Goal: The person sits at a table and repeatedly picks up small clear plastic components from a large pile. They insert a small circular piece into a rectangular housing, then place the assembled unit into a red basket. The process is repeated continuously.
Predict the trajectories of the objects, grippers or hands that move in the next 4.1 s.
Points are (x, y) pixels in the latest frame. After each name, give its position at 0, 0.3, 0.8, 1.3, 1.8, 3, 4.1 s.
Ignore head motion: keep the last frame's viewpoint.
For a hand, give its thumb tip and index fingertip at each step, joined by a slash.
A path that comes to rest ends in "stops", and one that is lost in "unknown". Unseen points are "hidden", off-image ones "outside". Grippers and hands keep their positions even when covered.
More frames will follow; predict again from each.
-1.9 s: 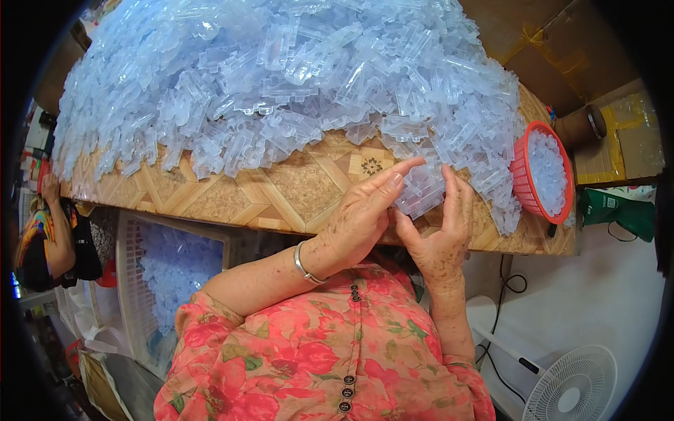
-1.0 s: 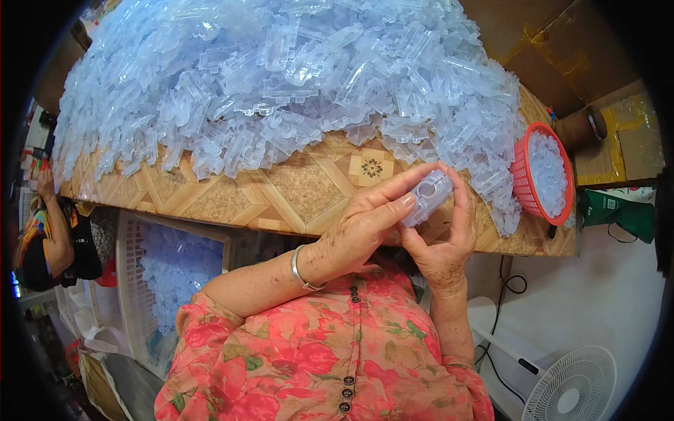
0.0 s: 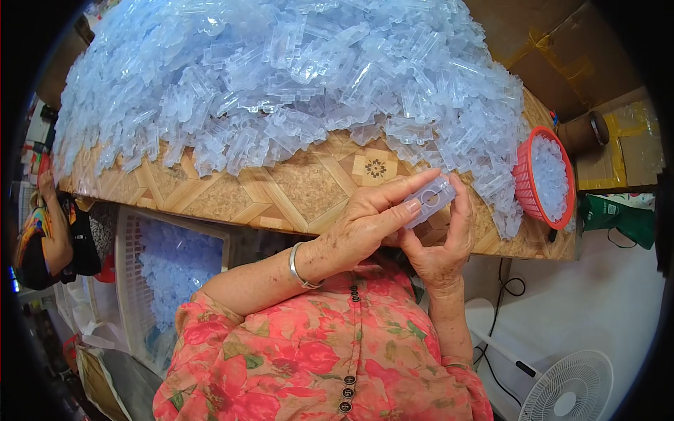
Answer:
clear plastic housing: (429, 200) (438, 199) (431, 199) (432, 200) (393, 211) (386, 199) (392, 201)
left hand: (417, 205)/(431, 176) (421, 216)/(437, 168) (419, 211)/(437, 173) (416, 224)/(437, 171) (379, 220)/(402, 190) (377, 212)/(391, 184) (384, 214)/(391, 185)
right hand: (400, 217)/(453, 177) (400, 218)/(456, 176) (397, 221)/(449, 177) (395, 220)/(449, 176) (398, 223)/(411, 196) (549, 154)/(551, 150) (398, 208)/(403, 190)

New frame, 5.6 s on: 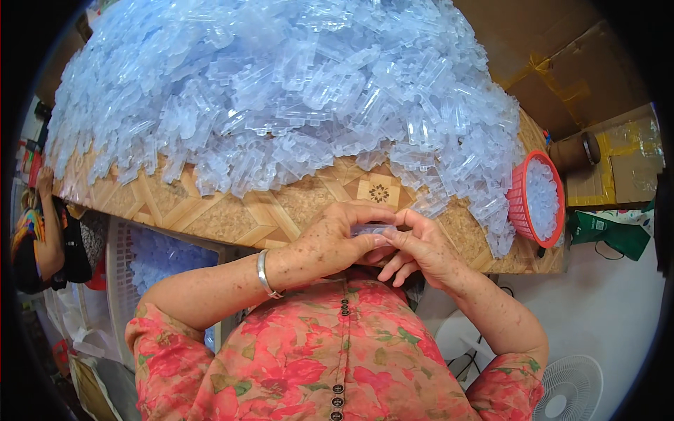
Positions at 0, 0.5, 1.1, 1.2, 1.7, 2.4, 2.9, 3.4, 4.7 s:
clear plastic housing: (374, 230) (367, 230) (192, 264) hidden hidden hidden hidden hidden hidden
clear plastic housing: hidden hidden (502, 241) (502, 241) (470, 229) (426, 216) (411, 212) (386, 188) (389, 192)
flat clear plastic piece: hidden hidden hidden hidden hidden hidden hidden (424, 204) (442, 208)
left hand: (382, 237)/(396, 217) (381, 235)/(390, 204) (184, 269)/(183, 252) (147, 285)/(140, 265) (357, 273)/(376, 238) (417, 209)/(432, 197) (393, 191)/(417, 200) (366, 170)/(395, 171) (373, 178)/(395, 176)
right hand: (386, 228)/(381, 228) (378, 227)/(378, 226) (479, 251)/(497, 240) (501, 254)/(517, 246) (461, 234)/(472, 225) (407, 245)/(422, 230) (407, 229)/(432, 201) (422, 224)/(430, 202) (453, 227)/(454, 217)

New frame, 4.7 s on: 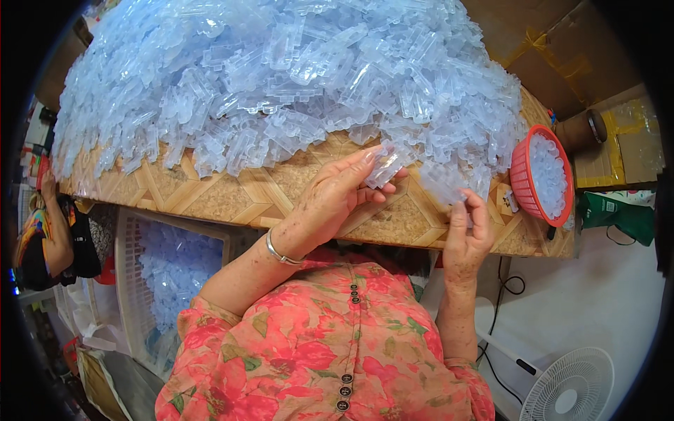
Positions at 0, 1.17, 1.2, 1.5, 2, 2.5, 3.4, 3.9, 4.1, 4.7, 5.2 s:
clear plastic housing: (385, 165) (408, 139) (409, 136) (419, 141) (419, 148) (417, 143) (431, 156) (443, 184) (437, 191) (424, 190) (403, 204)
flat clear plastic piece: (443, 183) (431, 188) (430, 189) (430, 189) (430, 189) (430, 189) hidden hidden hidden hidden hidden
clear plastic housing half: hidden hidden hidden hidden (500, 74) (481, 142) (439, 156) hidden hidden hidden hidden
left hand: (368, 151)/(393, 152) (383, 120)/(413, 123) (386, 117)/(417, 121) (395, 120)/(427, 128) (396, 130)/(425, 139) (396, 123)/(427, 131) (414, 141)/(440, 139) (430, 166)/(451, 156) (426, 178)/(449, 163) (415, 187)/(434, 166) (391, 224)/(408, 177)
right hand: (456, 204)/(458, 194) (429, 215)/(440, 196) (433, 212)/(445, 194) (524, 99)/(523, 87) (503, 70)/(508, 77) (500, 142)/(489, 137) (413, 182)/(442, 169) (421, 208)/(470, 163) (408, 217)/(462, 161) (394, 214)/(450, 158) (398, 219)/(425, 180)

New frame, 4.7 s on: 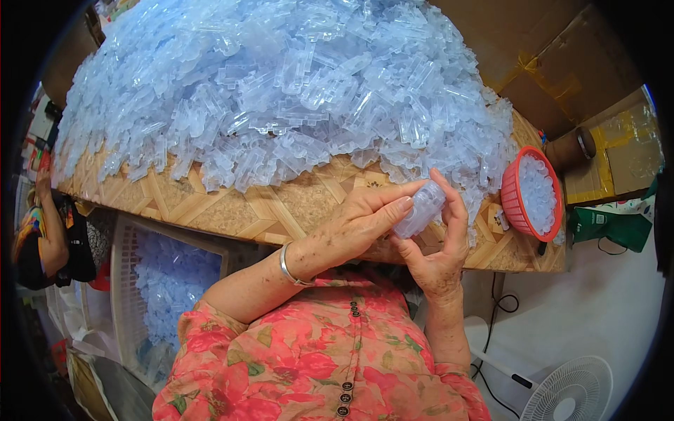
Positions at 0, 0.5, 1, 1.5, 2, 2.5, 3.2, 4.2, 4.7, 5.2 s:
clear plastic housing: (419, 209) (400, 222) (371, 220) (372, 214) (375, 213) (376, 212) (368, 211) (357, 223) stops
left hand: (411, 207)/(428, 188) (388, 241)/(404, 198) (360, 230)/(367, 207) (362, 225)/(368, 200) (367, 225)/(370, 197) (369, 227)/(370, 195) (367, 222)/(373, 197) (353, 235)/(362, 204) (356, 218)/(365, 213) (352, 224)/(364, 213)
right hand: (391, 232)/(443, 180) (394, 237)/(419, 200) (374, 235)/(385, 209) (538, 171)/(543, 159) (542, 173)/(541, 164) (416, 255)/(416, 242) (377, 217)/(373, 198) (370, 220)/(372, 204) (356, 213)/(364, 215) (356, 216)/(363, 217)

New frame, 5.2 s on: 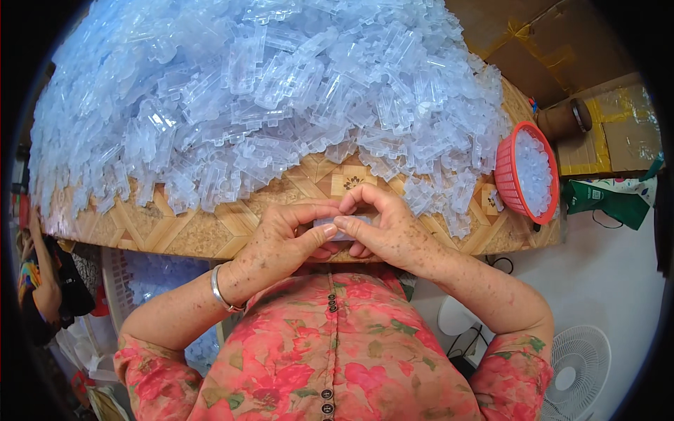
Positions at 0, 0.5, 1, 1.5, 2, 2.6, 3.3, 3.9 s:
clear plastic housing: (341, 227) (151, 294) hidden hidden hidden hidden hidden hidden
clear plastic housing: hidden (412, 203) (416, 196) (426, 193) (405, 178) (399, 179) (401, 156) (403, 168)
clear plastic housing half: hidden hidden hidden hidden hidden (481, 78) (436, 153) (407, 170)
left hand: (334, 228)/(346, 212) (145, 298)/(137, 282) (313, 246)/(320, 204) (417, 210)/(429, 183) (406, 187)/(418, 172) (403, 190)/(417, 172) (391, 160)/(403, 137) (383, 151)/(401, 131)
right hand: (337, 220)/(345, 217) (424, 220)/(434, 203) (413, 194)/(431, 176) (435, 182)/(443, 178) (498, 128)/(504, 110) (485, 84)/(492, 85) (455, 151)/(462, 151) (400, 195)/(419, 152)

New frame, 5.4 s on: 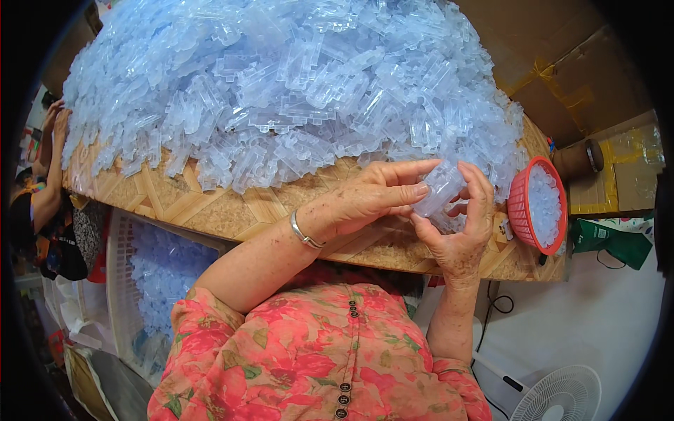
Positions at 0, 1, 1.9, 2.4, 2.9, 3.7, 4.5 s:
clear plastic housing: (439, 189) (437, 189) (432, 195) (399, 222) stops
left hand: (425, 188)/(441, 166) (430, 188)/(448, 169) (421, 217)/(436, 175) (391, 234)/(403, 209) (391, 235)/(402, 210) (385, 234)/(399, 203) (382, 234)/(394, 203)
right hand: (417, 212)/(460, 165) (412, 206)/(459, 166) (414, 209)/(454, 171) (399, 236)/(415, 213) (548, 197)/(552, 188) (540, 192)/(544, 187) (454, 250)/(458, 234)

